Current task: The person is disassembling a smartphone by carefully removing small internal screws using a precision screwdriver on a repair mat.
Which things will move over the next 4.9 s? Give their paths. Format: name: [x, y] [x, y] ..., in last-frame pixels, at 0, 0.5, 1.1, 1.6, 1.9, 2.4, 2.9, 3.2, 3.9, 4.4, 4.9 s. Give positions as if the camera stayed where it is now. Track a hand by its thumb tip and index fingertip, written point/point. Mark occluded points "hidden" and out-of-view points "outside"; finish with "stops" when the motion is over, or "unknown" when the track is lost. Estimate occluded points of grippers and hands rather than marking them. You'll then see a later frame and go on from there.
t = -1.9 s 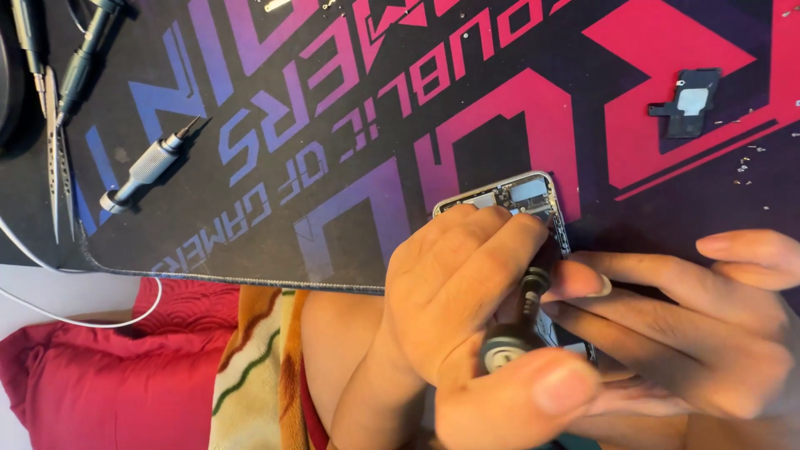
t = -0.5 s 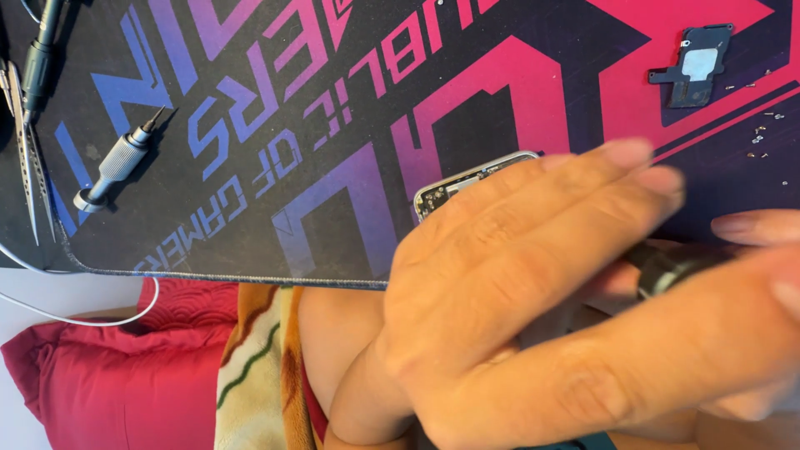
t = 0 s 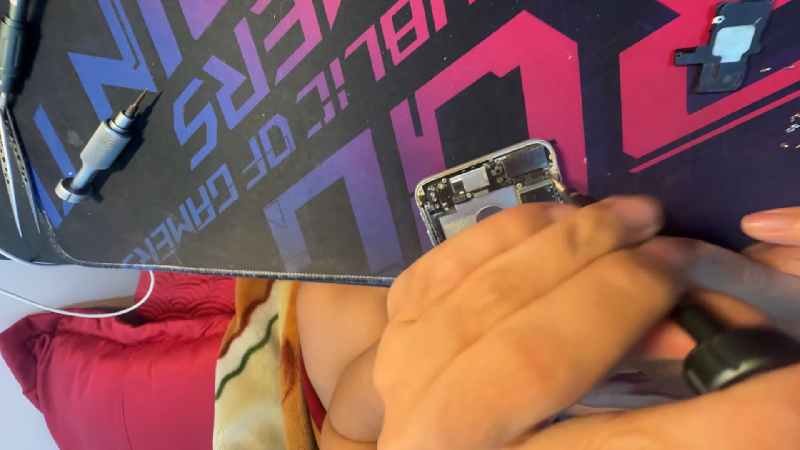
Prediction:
black precision screwdriver: [695, 323] [336, 284] [384, 99] [378, 133] [497, 322] [504, 317] [509, 315] [508, 316] [517, 312] [502, 311] [543, 298]
opened smartphone chassis: hidden [510, 260] [516, 208] [516, 208] [516, 202] [516, 199] [513, 197] [515, 198] [516, 197] [509, 200] [508, 199]
left hand: [595, 273]/[533, 249] [415, 197]/[136, 213] [411, 79]/[402, 25] [428, 118]/[426, 65] [569, 338]/[571, 287] [576, 340]/[584, 284] [576, 334]/[585, 284] [579, 336]/[586, 287] [579, 331]/[582, 283] [585, 296]/[504, 259] [591, 241]/[569, 214]

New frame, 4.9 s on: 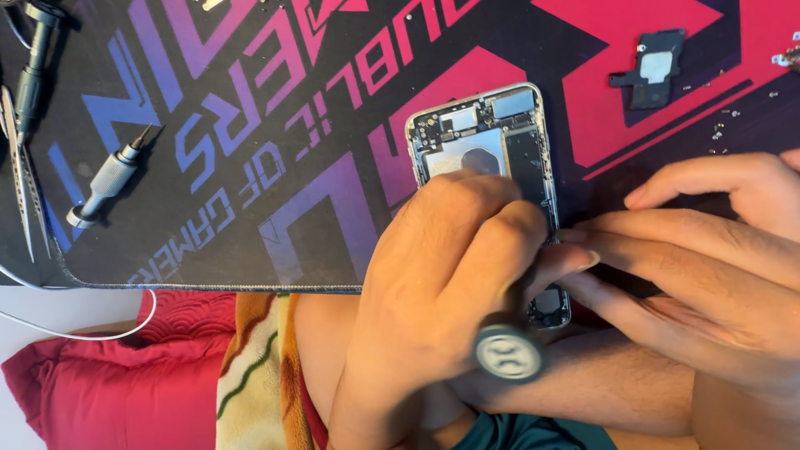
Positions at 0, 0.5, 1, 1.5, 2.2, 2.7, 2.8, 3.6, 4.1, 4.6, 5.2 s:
black precision screwdriver: [515, 300] [596, 266] [485, 293] [506, 306] [505, 307] [487, 303] [501, 295] [509, 277] [622, 311] [599, 303] [617, 299]
left hand: [552, 247]/[535, 223] [644, 287]/[693, 312] [509, 303]/[561, 276] [500, 329]/[579, 321] [516, 336]/[580, 288] [537, 314]/[560, 258] [515, 335]/[561, 254] [527, 332]/[548, 225] [595, 338]/[544, 221] [584, 298]/[527, 211] [581, 258]/[538, 217]
right hand: [570, 241]/[572, 238] [600, 239]/[570, 238] [564, 244]/[578, 220] [594, 252]/[581, 255] [585, 260]/[580, 259] [560, 249]/[574, 243] [564, 244]/[576, 244] [584, 272]/[572, 245] [647, 296]/[591, 290] [635, 284]/[590, 258] [593, 276]/[616, 216]

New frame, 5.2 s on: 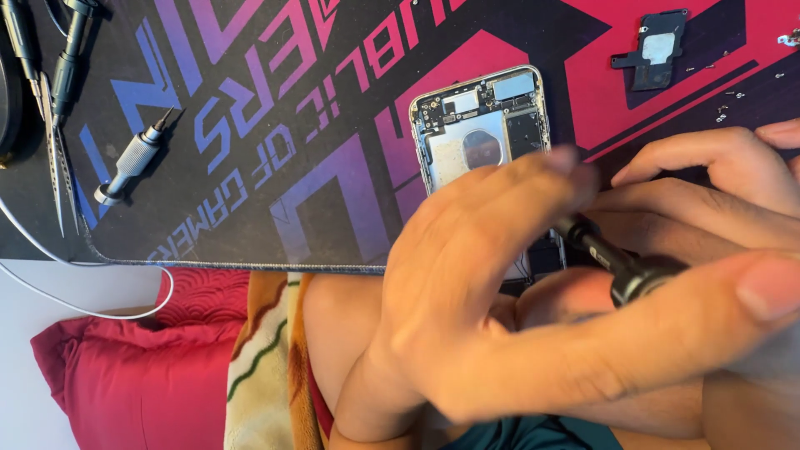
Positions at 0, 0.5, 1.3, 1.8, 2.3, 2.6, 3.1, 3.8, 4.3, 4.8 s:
black precision screwdriver: [595, 244] [488, 170] [380, 97] [475, 263] stops
opened smartphone chassis: [490, 190] [491, 187] [509, 178] [504, 175] stops
left hand: [560, 203]/[524, 170] [527, 244]/[513, 199] [410, 71]/[416, 32] [540, 279]/[537, 251] stops
right hand: [592, 256]/[618, 197] [551, 294]/[574, 216] [581, 241]/[612, 198] [593, 200]/[585, 212] [603, 189]/[589, 222] [596, 189]/[585, 219] [604, 176]/[581, 214] [604, 176]/[582, 215] [606, 179]/[578, 216] [600, 187]/[586, 221]

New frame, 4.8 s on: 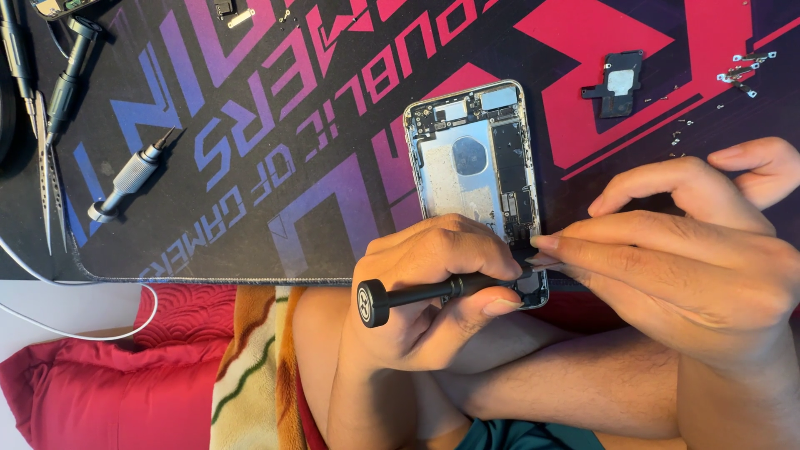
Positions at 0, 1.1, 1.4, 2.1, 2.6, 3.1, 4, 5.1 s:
black precision screwdriver: [454, 286] [491, 357] [498, 350] [544, 308] [566, 363] [332, 377] [273, 221] [274, 212]
opened smartphone chassis: [476, 198] [475, 205] [475, 204] [472, 209] [478, 216] [488, 216] [501, 218] [493, 255]
left hand: [510, 298]/[508, 272] [544, 319]/[516, 287] [545, 308]/[518, 284] [602, 382]/[561, 293] [651, 402]/[640, 400] [359, 377]/[249, 384] [293, 206]/[295, 202] [288, 179]/[296, 152]
right hand: [559, 216]/[548, 246] [539, 293]/[547, 248] [553, 304]/[547, 252] [544, 294]/[540, 267] [542, 290]/[551, 261] [532, 285]/[556, 254] [546, 203]/[567, 147] [498, 287]/[488, 183]

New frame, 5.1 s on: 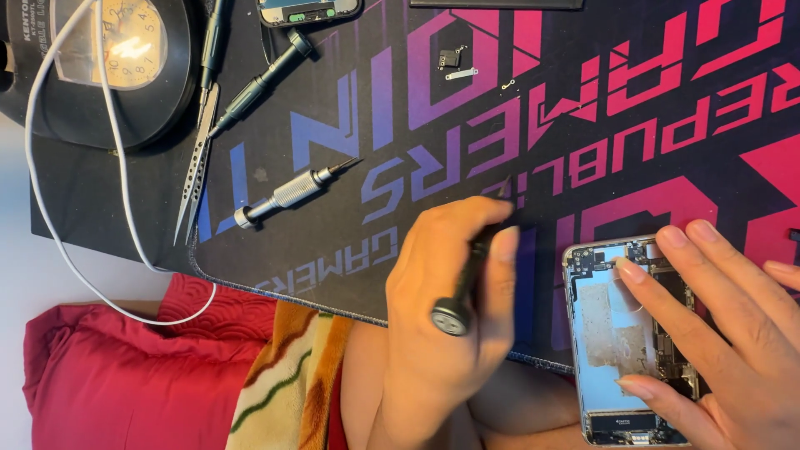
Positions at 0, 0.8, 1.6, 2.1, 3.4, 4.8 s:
black precision screwdriver: [472, 265] [549, 347] [651, 425] [661, 423] [636, 419] [614, 340]
opened smartphone chassis: [631, 342] [642, 332] [674, 339] [665, 339] [657, 337] [647, 332]
left hand: [506, 239]/[510, 211] [643, 332]/[631, 291] outside/[696, 411] outside/[710, 414] outside/[691, 410] [690, 341]/[653, 307]
right hand: [627, 376]/[633, 267] [658, 353]/[690, 271] [760, 345]/[710, 336] [731, 329]/[707, 334] [698, 363]/[710, 333] [691, 331]/[688, 247]

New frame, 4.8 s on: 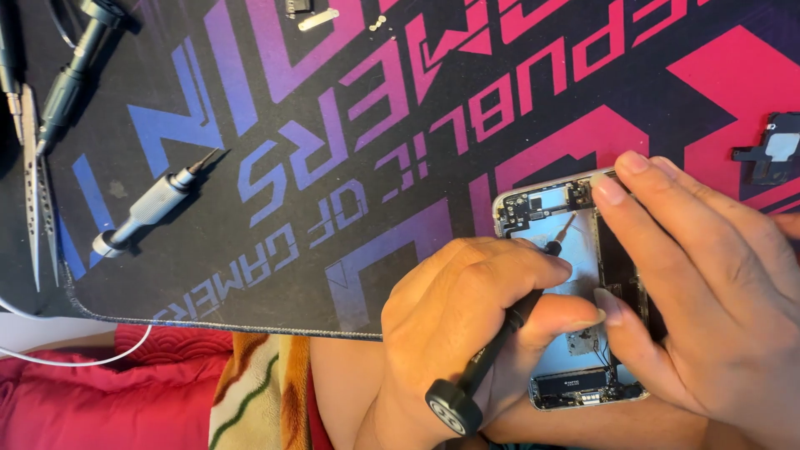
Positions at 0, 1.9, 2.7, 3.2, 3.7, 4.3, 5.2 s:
black precision screwdriver: [510, 320] [727, 304] [709, 274] [221, 267] [271, 106] outside [461, 220]
opened smartphone chassis: [572, 290] hidden hidden [556, 293] [546, 291] [551, 292] [550, 298]
left hand: [582, 314]/[556, 270] [602, 303]/[592, 378] [645, 286]/[565, 316] [270, 226]/[240, 218] [290, 125]/[301, 94] [347, 18]/[316, 53] [430, 215]/[436, 207]

